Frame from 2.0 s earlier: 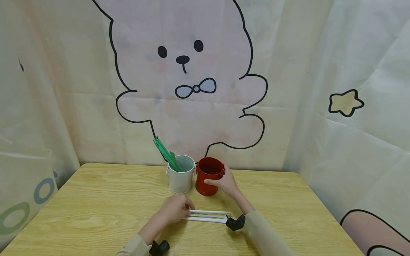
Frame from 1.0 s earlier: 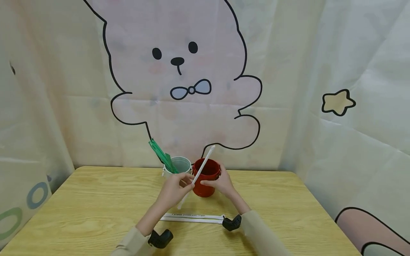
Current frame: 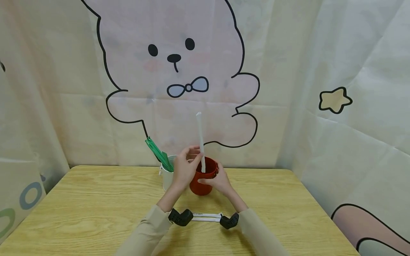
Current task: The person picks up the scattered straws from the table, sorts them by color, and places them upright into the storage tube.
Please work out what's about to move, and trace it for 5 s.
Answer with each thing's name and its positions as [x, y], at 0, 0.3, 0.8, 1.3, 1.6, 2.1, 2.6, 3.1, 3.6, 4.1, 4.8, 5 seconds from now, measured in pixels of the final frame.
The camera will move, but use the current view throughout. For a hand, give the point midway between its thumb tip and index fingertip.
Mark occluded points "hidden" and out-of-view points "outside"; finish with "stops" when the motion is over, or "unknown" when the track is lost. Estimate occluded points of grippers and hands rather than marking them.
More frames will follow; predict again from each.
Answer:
white paper-wrapped straw: [202, 145] [204, 153] [210, 165] [215, 167] stops
white paper-wrapped straw with print: [195, 215] [195, 215] [195, 215] [195, 215] [195, 215] [195, 215] [195, 215] [188, 219] [187, 215] [184, 208] [188, 192] [188, 189]
left hand: [205, 151] [206, 156] [207, 165] [201, 172] [198, 186] [194, 205] [194, 216] [194, 222] [192, 219] [191, 211] [194, 195] [195, 190]

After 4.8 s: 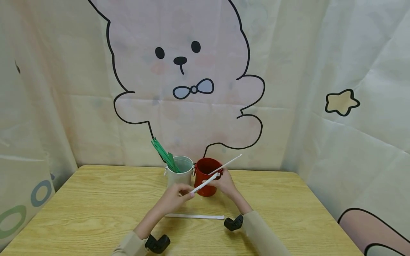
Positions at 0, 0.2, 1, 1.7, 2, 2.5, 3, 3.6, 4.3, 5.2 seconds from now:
white paper-wrapped straw with print: [193, 192] [193, 189] [201, 172] [199, 147] [201, 145] [206, 151] [207, 156] [219, 170] stops
left hand: [198, 195] [200, 191] [208, 169] [204, 147] [206, 148] [209, 153] [210, 161] [212, 165] [210, 189] [202, 218]

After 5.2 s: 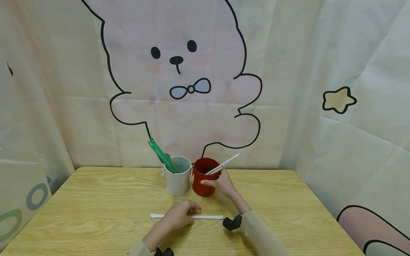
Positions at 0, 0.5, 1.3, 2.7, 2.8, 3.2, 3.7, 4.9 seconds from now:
white paper-wrapped straw: [192, 217] [191, 221] [185, 215] [194, 176] [197, 171] [202, 161] [202, 146] [212, 166]
left hand: [200, 219] [196, 222] [190, 215] [199, 173] [200, 170] [203, 160] [203, 146] [214, 167]

